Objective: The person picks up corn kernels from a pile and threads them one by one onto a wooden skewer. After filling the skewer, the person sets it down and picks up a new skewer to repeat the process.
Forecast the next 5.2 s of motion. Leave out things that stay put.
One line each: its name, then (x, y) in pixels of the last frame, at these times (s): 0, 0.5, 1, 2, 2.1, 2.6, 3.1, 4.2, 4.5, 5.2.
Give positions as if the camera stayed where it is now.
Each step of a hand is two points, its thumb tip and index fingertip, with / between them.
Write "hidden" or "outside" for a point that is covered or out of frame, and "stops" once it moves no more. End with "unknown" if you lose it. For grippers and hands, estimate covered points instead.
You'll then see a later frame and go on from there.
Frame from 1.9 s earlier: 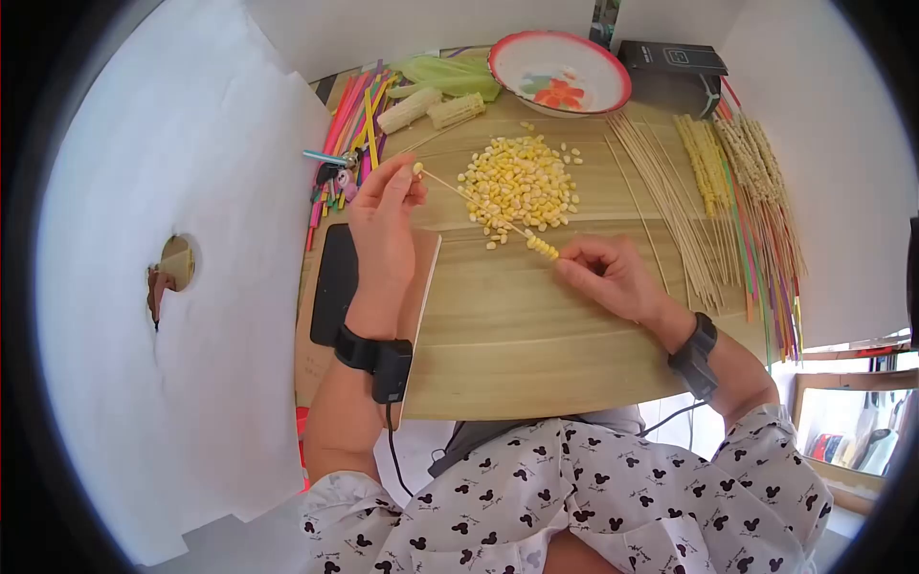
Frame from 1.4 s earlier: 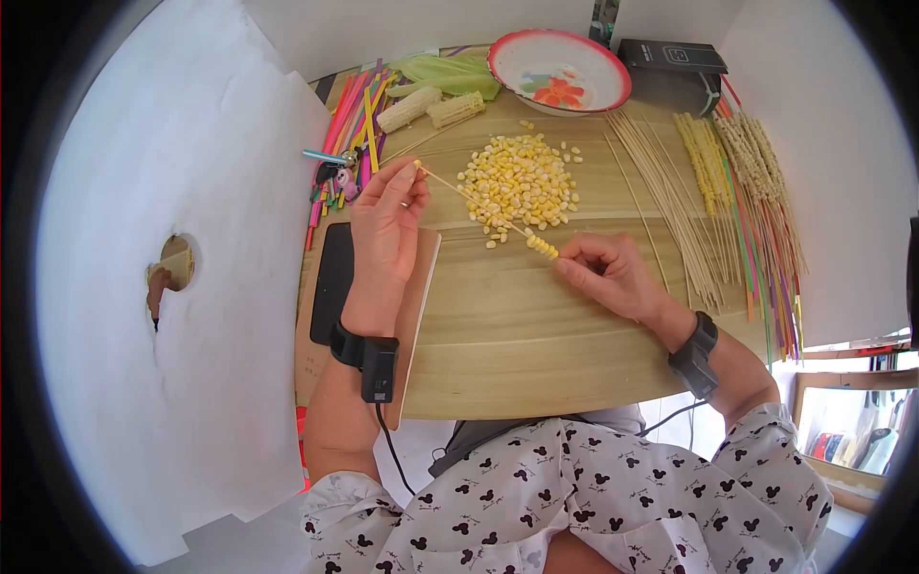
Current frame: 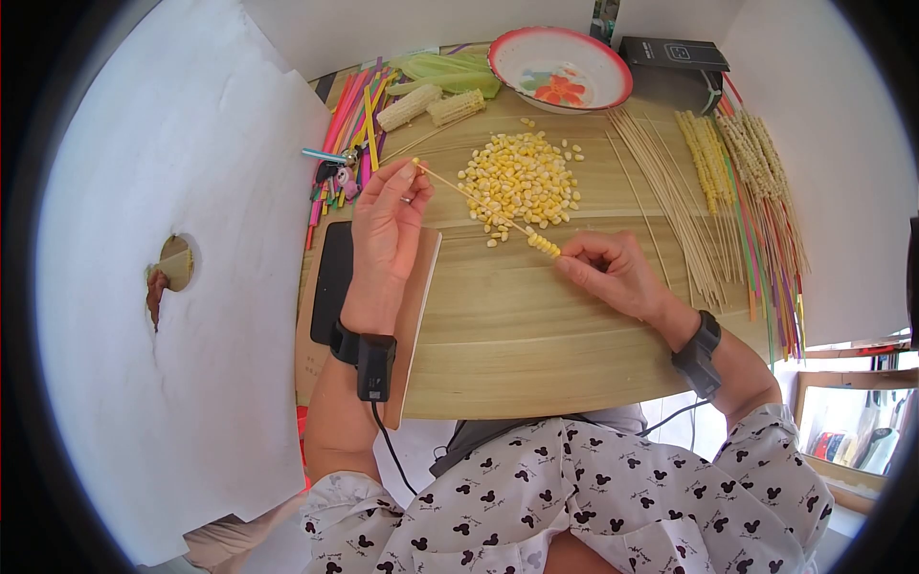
wooden skewer threaded with corn kernels: (521, 230) (521, 229) (522, 229) (528, 224) (530, 225) (536, 218) (548, 199) (540, 200) (543, 199) (553, 197)
yellow corn kernel: (416, 162) (415, 163) (419, 167) (517, 217) (523, 219) (529, 213) hidden hidden hidden hidden
left hand: (405, 171)/(408, 159) (401, 170)/(407, 157) (404, 173)/(411, 162) (503, 221)/(509, 208) (512, 224)/(517, 213) (518, 225)/(521, 214) (507, 215)/(509, 192) (543, 254)/(540, 243) (534, 253)/(539, 240) (527, 245)/(527, 233)
right hand: (564, 266)/(566, 269) (566, 265)/(569, 272) (565, 264)/(570, 272) (570, 259)/(572, 263) (569, 260)/(573, 261) (569, 258)/(571, 262) (576, 238)/(577, 245) stops

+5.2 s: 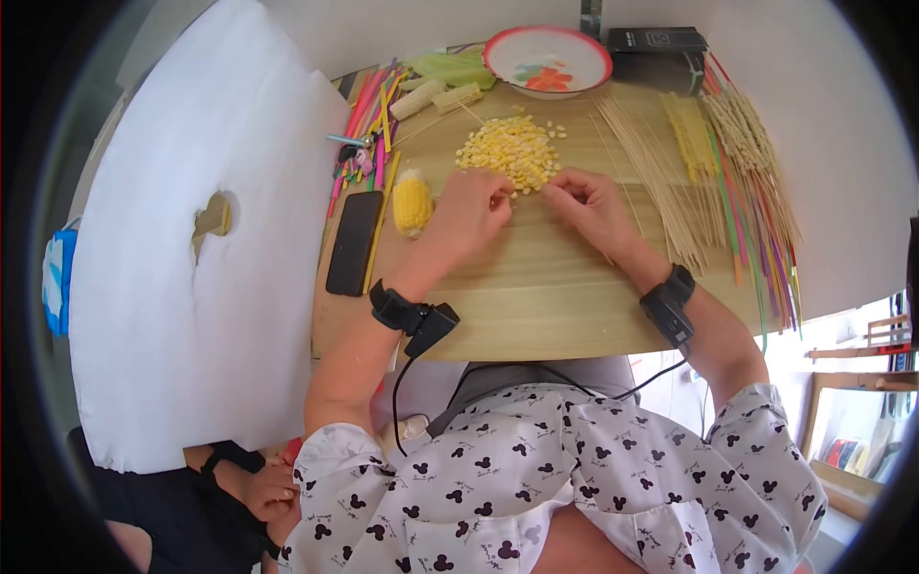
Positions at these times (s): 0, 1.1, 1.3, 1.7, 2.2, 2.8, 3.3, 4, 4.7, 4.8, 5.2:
yellow corn kernel: (513, 194) (538, 220) (549, 222) (485, 188) hidden hidden hidden hidden hidden hidden hidden
left hand: (504, 203)/(505, 193) (537, 228)/(537, 214) (548, 230)/(549, 218) (484, 198)/(484, 186) (430, 270)/(420, 250) (467, 228)/(461, 204) (470, 241)/(466, 220) (511, 220)/(508, 201) (463, 202)/(456, 177) (416, 187)/(395, 166) (434, 190)/(405, 165)

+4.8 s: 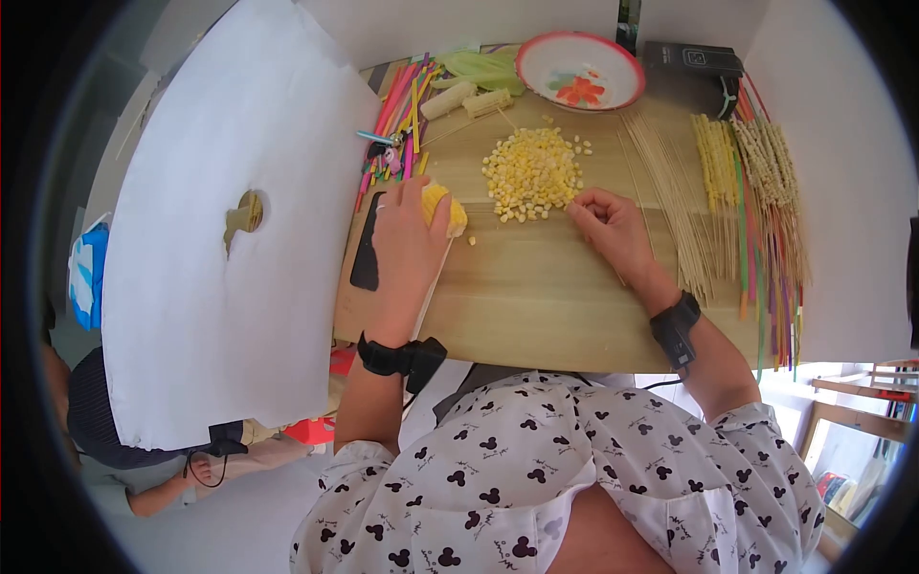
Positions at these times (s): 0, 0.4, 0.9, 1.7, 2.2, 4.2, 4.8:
yellow corn cob piece with kernels: (445, 211) (449, 197) (480, 136) (468, 141) stops
black smartphone: (368, 244) (368, 244) (368, 244) (368, 244) (368, 244) (376, 229) (377, 222)
long yellow straw: (405, 223) (405, 223) (405, 223) (405, 223) (404, 197) (413, 206) (413, 206)
left hand: (442, 202)/(423, 179) (459, 201)/(433, 173) (477, 153)/(469, 119) (440, 239)/(432, 214) (438, 235)/(430, 209) (360, 222)/(342, 213) (371, 213)/(346, 198)

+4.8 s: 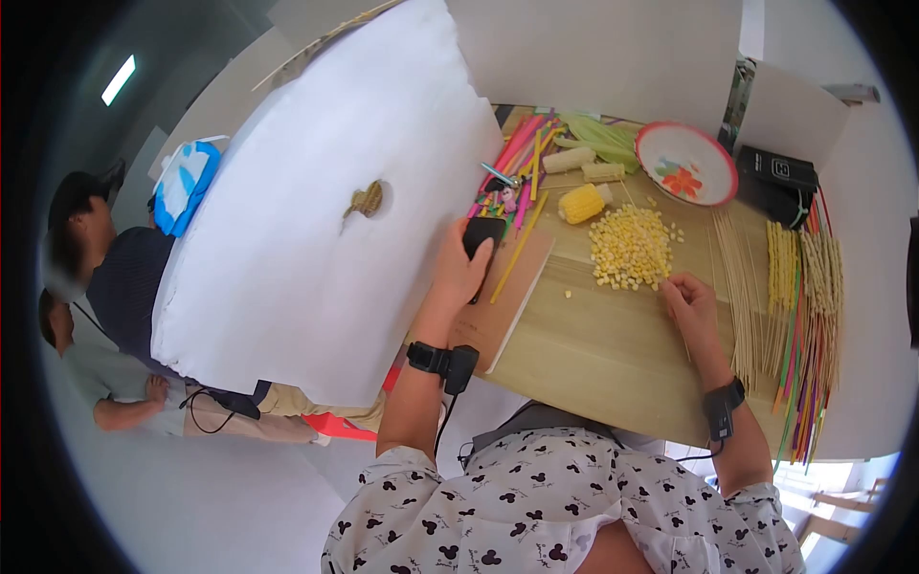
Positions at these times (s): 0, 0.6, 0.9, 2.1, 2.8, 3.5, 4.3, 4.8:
left hand: (488, 242)/(465, 221) (627, 279)/(624, 261) (627, 273)/(626, 263) (625, 260)/(623, 253) (615, 233)/(614, 223) (610, 228)/(609, 221) (600, 215)/(602, 207) (605, 209)/(604, 203)

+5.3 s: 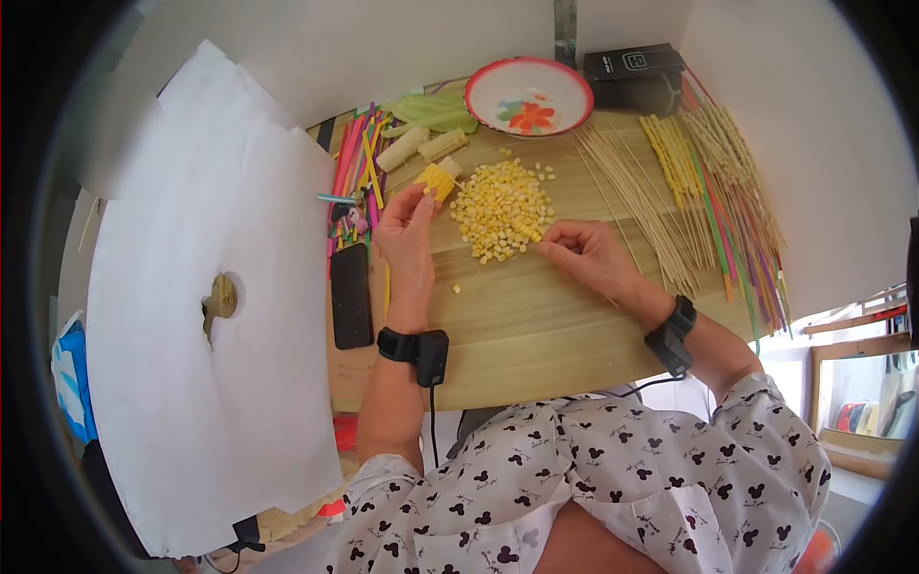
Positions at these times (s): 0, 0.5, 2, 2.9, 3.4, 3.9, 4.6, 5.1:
wooden skewer threaded with corn kernels: (511, 222) (495, 248) (502, 252) (504, 252) (506, 251) (512, 243) (519, 228) (529, 219)
yellow corn kernel: (427, 191) (417, 197) (422, 200) (425, 202) (428, 203) (465, 211) (512, 223) hidden
left hand: (429, 198)/(424, 184) (416, 204)/(412, 192) (422, 206)/(418, 194) (425, 209)/(420, 197) (429, 210)/(425, 198) (462, 220)/(461, 206) (505, 238)/(506, 222) (502, 252)/(501, 242)
right hand: (546, 247)/(548, 255) (533, 278)/(537, 286) (537, 276)/(542, 283) (538, 276)/(545, 284) (540, 275)/(546, 284) (541, 267)/(548, 275) (545, 257)/(549, 264) (552, 245)/(554, 256)

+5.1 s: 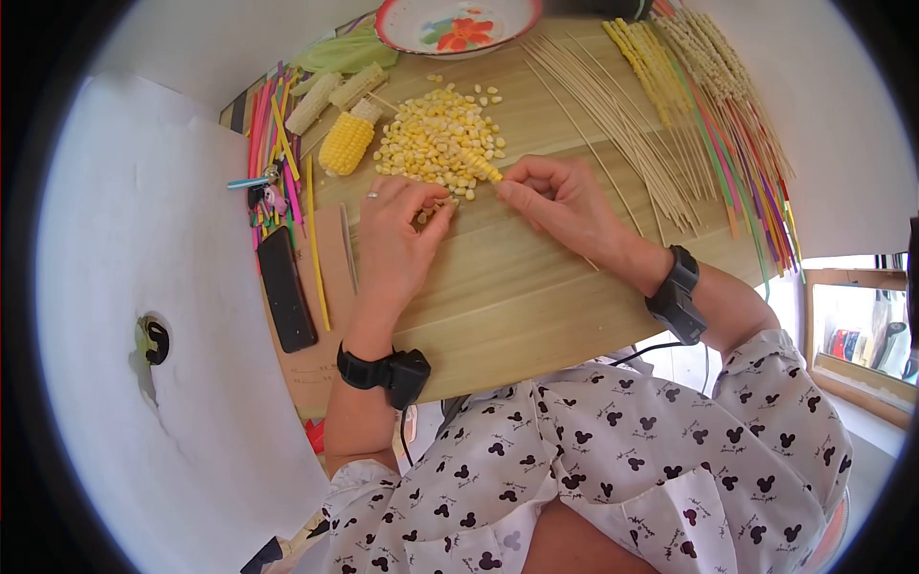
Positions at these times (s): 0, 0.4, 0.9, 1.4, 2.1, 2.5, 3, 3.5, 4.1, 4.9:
wooden skewer threaded with corn kernels: (468, 159) (469, 164) (452, 189) (443, 205) (442, 209) (443, 209) (443, 211) (444, 207) (451, 188) (462, 169)
yellow corn kernel: hidden (454, 200) (363, 162) (338, 164) (332, 167) (328, 167) (330, 166) (334, 164) (400, 161) hidden
left hand: (441, 208)/(438, 195) (447, 209)/(444, 198) (362, 171)/(360, 153) (339, 173)/(334, 162) (332, 173)/(327, 163) (330, 173)/(323, 165) (332, 172)/(321, 168) (338, 170)/(328, 164) (400, 175)/(392, 159) (408, 179)/(403, 157)
right hand: (506, 190)/(510, 203) (503, 196)/(509, 209) (497, 216)/(507, 228) (492, 233)/(501, 241) (491, 234)/(502, 242) (493, 235)/(501, 242) (493, 238)/(499, 246) (493, 232)/(498, 244) (496, 214)/(504, 230) (499, 200)/(506, 215)

